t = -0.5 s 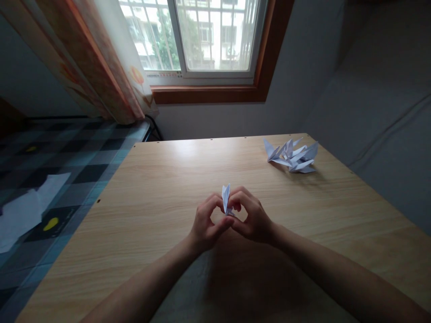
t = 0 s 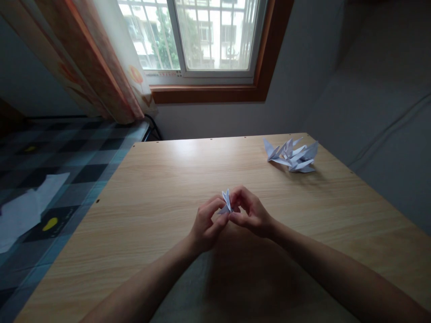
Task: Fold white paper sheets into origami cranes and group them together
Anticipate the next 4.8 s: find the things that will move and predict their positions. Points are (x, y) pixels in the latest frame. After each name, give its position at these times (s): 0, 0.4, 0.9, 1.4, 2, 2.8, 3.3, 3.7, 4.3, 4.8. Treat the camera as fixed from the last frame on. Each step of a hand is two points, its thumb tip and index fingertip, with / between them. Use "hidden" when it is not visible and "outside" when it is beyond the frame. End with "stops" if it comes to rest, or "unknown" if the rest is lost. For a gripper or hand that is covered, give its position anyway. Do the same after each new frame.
white origami paper crane: (226, 204) (227, 204) (228, 182) (227, 181) (227, 180) (265, 159) (269, 158) (273, 159) stops
left hand: (232, 216)/(232, 219) (226, 209)/(227, 220) (208, 189)/(211, 198) (204, 184)/(203, 188) (201, 183)/(199, 188) (201, 181)/(199, 183) (190, 178)/(194, 181) (108, 157)/(135, 151) (222, 288)/(228, 224) (221, 278)/(229, 227)
right hand: (229, 219)/(236, 207) (229, 209)/(232, 209) (248, 181)/(250, 191) (252, 176)/(252, 181) (253, 175)/(254, 180) (281, 163)/(282, 167) (299, 162)/(297, 171) (331, 159)/(319, 156) (268, 293)/(240, 227) (261, 279)/(241, 230)

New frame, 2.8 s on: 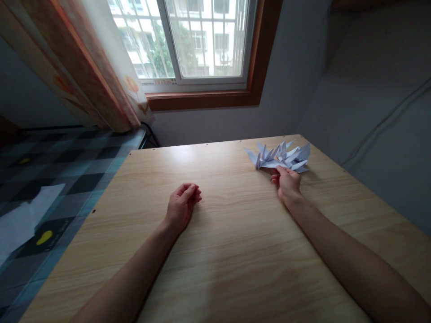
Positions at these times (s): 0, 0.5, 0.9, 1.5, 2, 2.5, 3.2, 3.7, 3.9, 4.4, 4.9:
white origami paper crane: (261, 161) (265, 160) (267, 162) (267, 162) (267, 162) (265, 161) (232, 178) (215, 188) (223, 195) (227, 188) (229, 189)
left hand: (197, 187)/(196, 189) (187, 184)/(191, 187) (104, 168)/(132, 160) (222, 295)/(226, 229) (220, 284)/(227, 231) (216, 243)/(218, 242) (228, 192)/(220, 179) (214, 186)/(216, 189) (223, 194)/(224, 196) (226, 195)/(216, 187) (234, 202)/(228, 196)
right hand: (276, 165)/(277, 169) (293, 163)/(292, 172) (321, 161)/(311, 157) (268, 297)/(238, 231) (261, 283)/(239, 234) (258, 182)/(266, 163) (238, 189)/(237, 175) (237, 198)/(243, 195) (235, 197)/(233, 184) (229, 200)/(238, 187) (228, 204)/(236, 195)

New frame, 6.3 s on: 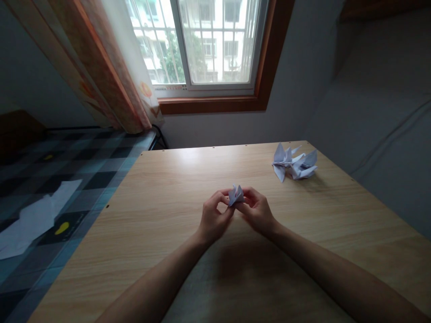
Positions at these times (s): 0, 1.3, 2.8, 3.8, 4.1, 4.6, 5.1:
white origami paper crane: (236, 196) (236, 201) (241, 198) (234, 200) (236, 198) (236, 204) (235, 205)
left hand: (235, 204)/(231, 208) (239, 209)/(234, 208) (236, 202)/(235, 207) (234, 201)/(233, 201) (234, 199)/(231, 202) (233, 208)/(235, 191) (235, 207)/(225, 200)
right hand: (234, 203)/(235, 196) (242, 193)/(246, 190) (249, 192)/(249, 194) (237, 201)/(237, 191) (236, 203)/(242, 192) (237, 201)/(238, 191) (240, 214)/(230, 191)

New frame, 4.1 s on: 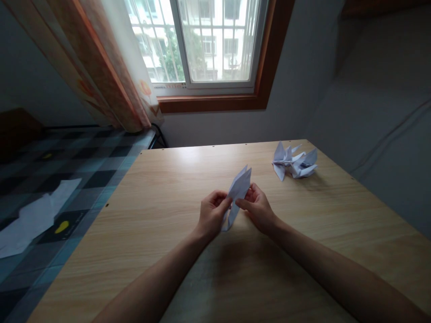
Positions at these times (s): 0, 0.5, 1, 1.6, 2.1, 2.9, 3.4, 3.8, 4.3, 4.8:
white origami paper crane: (236, 196) (236, 203) (235, 204) (236, 202) (237, 209) (239, 207) (240, 208) (236, 203) (234, 198) (232, 196)
left hand: (234, 197)/(231, 200) (232, 207)/(234, 189) (235, 205)/(225, 198) (231, 204)/(220, 192) (238, 207)/(237, 202) (236, 203)/(230, 201) (236, 204)/(229, 199) (232, 199)/(225, 195) (230, 201)/(222, 187) (228, 198)/(219, 184)
right hand: (236, 201)/(242, 191) (237, 200)/(238, 190) (239, 213)/(230, 190) (240, 196)/(240, 185) (235, 208)/(236, 202) (242, 213)/(233, 199) (244, 215)/(235, 201) (243, 206)/(243, 197) (243, 194)/(244, 186) (241, 201)/(242, 184)

